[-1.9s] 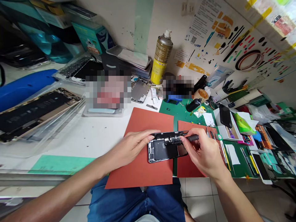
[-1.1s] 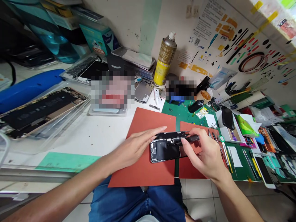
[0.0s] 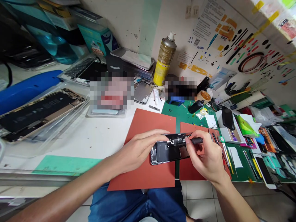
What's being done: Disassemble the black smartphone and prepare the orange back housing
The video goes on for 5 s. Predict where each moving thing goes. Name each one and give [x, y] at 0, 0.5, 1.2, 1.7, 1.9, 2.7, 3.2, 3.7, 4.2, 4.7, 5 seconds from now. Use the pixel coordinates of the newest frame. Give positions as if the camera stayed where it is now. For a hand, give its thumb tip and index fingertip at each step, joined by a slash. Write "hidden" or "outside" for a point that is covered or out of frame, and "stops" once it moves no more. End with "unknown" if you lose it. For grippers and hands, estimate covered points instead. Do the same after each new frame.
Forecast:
dark gray precision screwdriver: [193, 141] [196, 142] [196, 143] [180, 146] [179, 143] [178, 145] [177, 145] [178, 143] [214, 150] [193, 147] [192, 146]
left hand: [155, 140]/[170, 142] [157, 141]/[168, 143] [162, 145]/[164, 148] [162, 147]/[165, 151] [160, 148]/[161, 153] [167, 119]/[168, 121] [166, 118]/[169, 120] [156, 139]/[164, 135] [155, 139]/[164, 137] [155, 140]/[165, 139] [155, 139]/[165, 139]
right hand: [189, 142]/[190, 138] [192, 144]/[195, 134] [197, 139]/[203, 135] [175, 141]/[173, 136] [175, 139]/[172, 136] [176, 140]/[172, 137] [177, 140]/[173, 136] [176, 137]/[172, 134] [208, 148]/[212, 139] [187, 147]/[192, 139] [186, 146]/[191, 139]

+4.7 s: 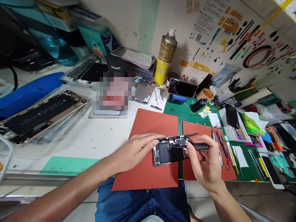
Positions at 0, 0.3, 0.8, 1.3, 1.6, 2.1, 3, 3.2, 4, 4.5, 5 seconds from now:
dark gray precision screwdriver: [196, 147] [195, 146] [194, 146] [187, 144] [187, 145] [186, 144] [188, 143] [188, 143] [198, 146] [197, 147] [201, 147]
left hand: [157, 140]/[167, 139] [157, 140]/[168, 139] [158, 140]/[168, 140] [158, 140]/[168, 140] [158, 141]/[168, 140] [157, 140]/[166, 137] [157, 141]/[167, 132] [154, 143]/[170, 142] [160, 147]/[169, 145] [160, 147]/[169, 145] [162, 150]/[167, 151]
right hand: [190, 147]/[195, 139] [189, 146]/[194, 139] [189, 146]/[193, 138] [182, 143]/[181, 142] [183, 145]/[182, 144] [183, 145]/[181, 143] [184, 144]/[183, 140] [184, 145]/[183, 140] [192, 143]/[196, 140] [192, 145]/[195, 140] [197, 143]/[204, 139]

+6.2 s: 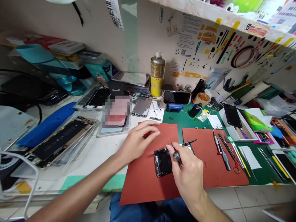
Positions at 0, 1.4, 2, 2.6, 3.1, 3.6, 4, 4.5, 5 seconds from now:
dark gray precision screwdriver: [176, 157] [175, 158] [176, 155] [208, 147] [201, 143] [196, 144] stops
left hand: [157, 133]/[159, 135] [167, 128]/[172, 128] [160, 152]/[169, 146] [157, 149]/[166, 143] stops
right hand: [172, 149]/[171, 144] [173, 149]/[170, 144] [175, 148]/[173, 142] [203, 149]/[210, 136] [197, 144]/[201, 136] [193, 143]/[194, 141] [192, 142]/[193, 143] stops

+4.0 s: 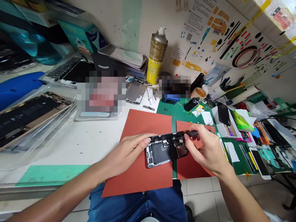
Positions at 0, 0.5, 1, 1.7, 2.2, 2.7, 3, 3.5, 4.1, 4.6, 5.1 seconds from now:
dark gray precision screwdriver: [190, 134] [190, 133] [191, 135] [190, 134] [191, 135] [197, 145] [191, 146] [183, 147] [200, 142] [192, 138] [189, 139]
left hand: [151, 140]/[160, 135] [150, 140]/[158, 135] [150, 140]/[159, 135] [150, 140]/[158, 133] [150, 145]/[163, 142] [155, 151]/[160, 149] [154, 150]/[160, 150] [151, 148]/[157, 151] stops
right hand: [187, 135]/[188, 136] [188, 135]/[189, 134] [189, 135]/[188, 134] [188, 135]/[187, 132] [188, 136]/[189, 130] [194, 141]/[200, 138] [187, 141]/[193, 139] [177, 145]/[176, 137] [192, 142]/[201, 132] [185, 138]/[191, 133] [184, 139]/[186, 135]

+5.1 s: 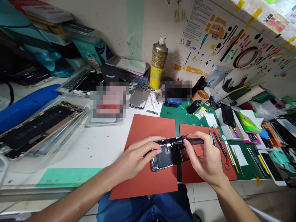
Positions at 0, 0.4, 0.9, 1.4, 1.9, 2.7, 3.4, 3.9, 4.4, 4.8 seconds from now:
dark gray precision screwdriver: [192, 142] [186, 139] [186, 138] [186, 139] [186, 138] [201, 144] [195, 149] [194, 148] [183, 156] [171, 149]
left hand: [157, 150]/[161, 153] [157, 149]/[161, 152] [157, 149]/[160, 152] [156, 149]/[161, 152] [157, 150]/[160, 153] [156, 150]/[161, 152] [160, 153]/[163, 156] [161, 158]/[163, 159] [158, 156]/[162, 158] [149, 150]/[154, 153]
right hand: [188, 142]/[189, 138] [185, 143]/[183, 138] [183, 139]/[185, 140] [184, 140]/[184, 139] [184, 140]/[184, 138] [195, 144]/[200, 139] [192, 147]/[198, 143] [189, 149]/[197, 142] [175, 159]/[177, 147] [170, 147]/[168, 140]

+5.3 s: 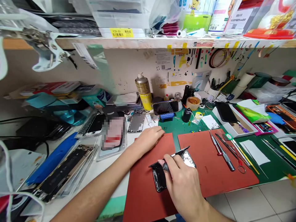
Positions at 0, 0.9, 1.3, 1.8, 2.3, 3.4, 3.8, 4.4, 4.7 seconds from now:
dark gray precision screwdriver: [166, 166] [166, 166] [166, 166] [166, 166] [166, 166] [189, 156] [186, 154] [185, 154] [183, 155]
left hand: [161, 134]/[163, 138] [163, 133]/[166, 134] [166, 134]/[168, 136] [163, 134]/[169, 136] [166, 134]/[169, 136] [153, 162]/[164, 159] [152, 161]/[164, 161] [152, 160]/[163, 162] [152, 160]/[163, 163]
right hand: [165, 162]/[163, 157] [167, 161]/[164, 156] [167, 161]/[164, 156] [167, 161]/[164, 157] [165, 162]/[163, 157] [187, 159]/[190, 143] [182, 157]/[183, 149] [181, 156]/[182, 148] [180, 157]/[179, 151]

